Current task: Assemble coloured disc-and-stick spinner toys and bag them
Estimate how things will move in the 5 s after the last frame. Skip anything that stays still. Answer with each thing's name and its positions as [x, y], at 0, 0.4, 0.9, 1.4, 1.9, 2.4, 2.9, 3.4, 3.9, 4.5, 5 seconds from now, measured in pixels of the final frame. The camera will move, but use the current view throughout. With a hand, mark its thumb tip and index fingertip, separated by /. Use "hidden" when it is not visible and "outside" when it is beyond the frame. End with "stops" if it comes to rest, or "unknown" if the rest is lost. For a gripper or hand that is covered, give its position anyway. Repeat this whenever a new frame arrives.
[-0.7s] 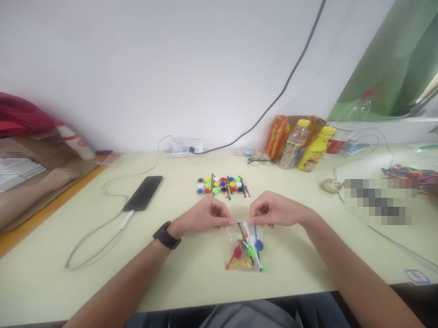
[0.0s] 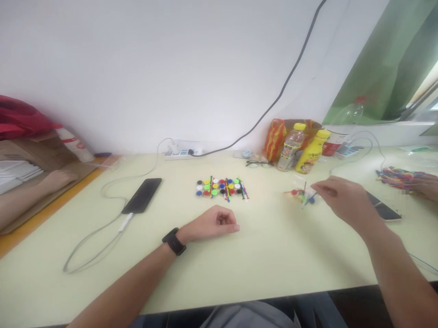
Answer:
clear plastic bag of coloured spinner parts: [300, 194] [300, 188] [297, 184] [301, 187] stops
red stick: [245, 189] [245, 189] [245, 189] [245, 189] [245, 189] [246, 189] [248, 191] [252, 192] [258, 182] [251, 193] [235, 207]
red disc: [232, 192] [232, 192] [232, 192] [232, 192] [232, 192] [233, 198] [234, 204] [236, 211] [235, 214] stops
left hand: [241, 230]/[234, 232] [241, 231]/[235, 233] [242, 233]/[235, 233] [243, 225]/[237, 229] [244, 222]/[233, 226] [236, 213]/[241, 203] [235, 212]/[241, 199] [237, 215]/[240, 211] [238, 217]/[239, 216] [236, 217]/[234, 200] [235, 212]/[237, 210]
right hand: [313, 188]/[313, 193] [287, 197]/[289, 200] [288, 196]/[288, 186] [266, 194]/[267, 198] [259, 188]/[261, 192] [251, 193]/[247, 193] [252, 193]/[248, 193] [255, 193]/[251, 194] [261, 183]/[260, 184] [252, 192]/[255, 196] [238, 207]/[236, 211]

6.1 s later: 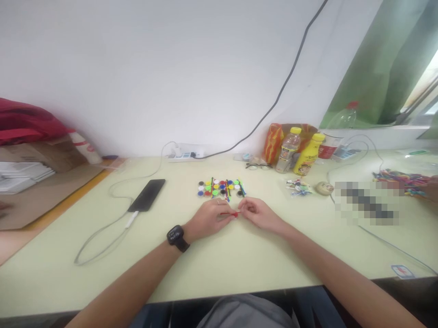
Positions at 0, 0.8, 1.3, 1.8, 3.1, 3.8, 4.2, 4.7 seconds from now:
black stick: [242, 190] [242, 190] [242, 190] [242, 191] [249, 185] [238, 200] [239, 195] [256, 185]
left hand: [234, 217]/[237, 217] [229, 206]/[232, 198] [225, 201]/[226, 204] [220, 198]/[219, 203] [218, 193]/[219, 195] [222, 196]/[225, 195] [225, 200]/[226, 202] [228, 202]/[229, 201]
right hand: [241, 212]/[240, 212] [243, 203]/[250, 216] [251, 195]/[253, 202] [248, 201]/[247, 200] [252, 187]/[257, 191] [243, 206]/[248, 203] [240, 210]/[234, 205] [256, 186]/[254, 187]

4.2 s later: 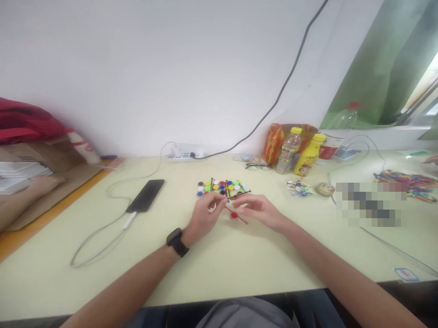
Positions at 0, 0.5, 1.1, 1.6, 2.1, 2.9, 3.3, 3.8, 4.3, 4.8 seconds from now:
red stick: [236, 215] [236, 215] [234, 217] [246, 217] [268, 203] stops
red disc: [234, 215] [234, 215] [234, 216] [246, 217] [267, 203] [267, 203] [267, 203] [267, 203] [267, 203] hidden
black stick: [240, 196] [257, 186] [250, 194] [249, 195] [244, 204] [260, 192] [233, 209] [230, 213] [234, 214] [235, 215]
black disc: [240, 193] [240, 193] [240, 193] [240, 193] [237, 211] [234, 214] stops
left hand: [225, 201]/[226, 203] [228, 203]/[229, 202] [234, 217]/[233, 216] [239, 225]/[243, 209] [235, 218]/[237, 208] [235, 219]/[237, 216] [234, 218]/[234, 203] [230, 215]/[234, 216] [233, 223]/[236, 220] [233, 222]/[236, 210]
right hand: [240, 211]/[234, 206] [256, 187]/[254, 187] [255, 197]/[249, 196] [255, 198]/[249, 197] [254, 202]/[249, 206] [261, 198]/[262, 195] [240, 207]/[239, 213] [236, 212]/[236, 210] [238, 214]/[237, 215] [241, 208]/[240, 203]

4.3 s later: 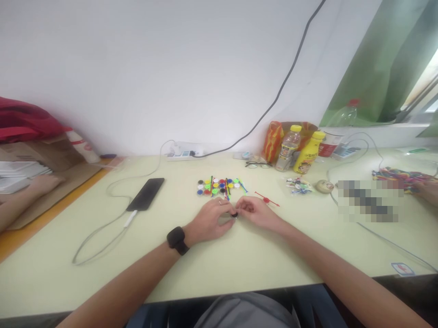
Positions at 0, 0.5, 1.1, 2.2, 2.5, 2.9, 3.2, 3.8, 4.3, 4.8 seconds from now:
left hand: [233, 220]/[236, 217] [233, 219]/[236, 207] [225, 200]/[228, 195] [225, 198]/[227, 198] stops
right hand: [237, 212]/[237, 212] [241, 205]/[240, 200] [250, 191]/[254, 211] [251, 201]/[249, 198] [249, 200]/[246, 191] [248, 200]/[243, 193] [249, 200]/[242, 193] [254, 197]/[252, 198] [255, 191]/[254, 193] [250, 188]/[251, 189]

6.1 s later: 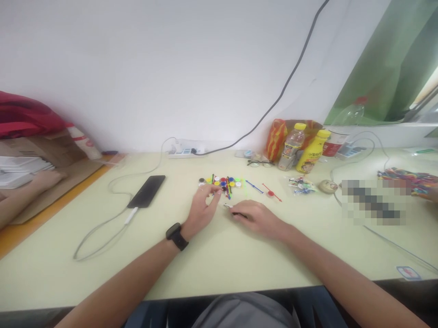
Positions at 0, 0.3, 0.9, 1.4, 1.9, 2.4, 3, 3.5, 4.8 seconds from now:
black stick: [234, 210] [247, 207] hidden hidden [281, 199] stops
black disc: [235, 213] [248, 209] hidden hidden [279, 204] stops
left hand: [220, 192]/[223, 192] [220, 191]/[223, 192] [221, 193]/[224, 194] [222, 193]/[225, 195] [224, 195]/[226, 196] [223, 196]/[226, 197] [225, 197]/[228, 197] [226, 197]/[229, 197] [226, 197]/[226, 184]
right hand: [237, 216]/[228, 215] [247, 210]/[242, 216] [276, 203]/[269, 204] [262, 194]/[253, 193] [251, 196]/[245, 196] [270, 188]/[264, 190] [254, 196]/[244, 193] [253, 198]/[243, 195] [245, 204]/[242, 203]

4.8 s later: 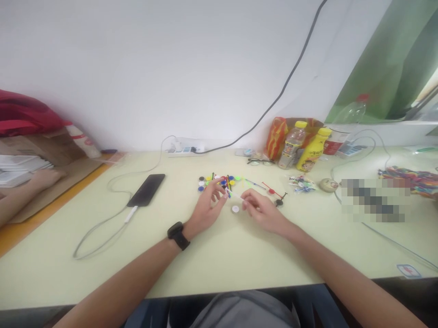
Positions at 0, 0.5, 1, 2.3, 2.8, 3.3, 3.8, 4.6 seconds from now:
green stick: [248, 183] [248, 183] [248, 183] [248, 183] [248, 183] [251, 191] [254, 191] [258, 197]
left hand: [227, 196]/[227, 183] [234, 206]/[235, 203] [232, 207]/[237, 209] [223, 202]/[231, 192] [224, 196]/[228, 192] [226, 200]/[230, 191] [214, 199]/[224, 190] [212, 203]/[219, 199]
right hand: [246, 203]/[243, 202] [243, 205]/[241, 209] [241, 208]/[242, 207] [248, 195]/[263, 220] [263, 185]/[265, 194] [256, 199]/[252, 200] [259, 198]/[252, 198] [262, 195]/[257, 195]

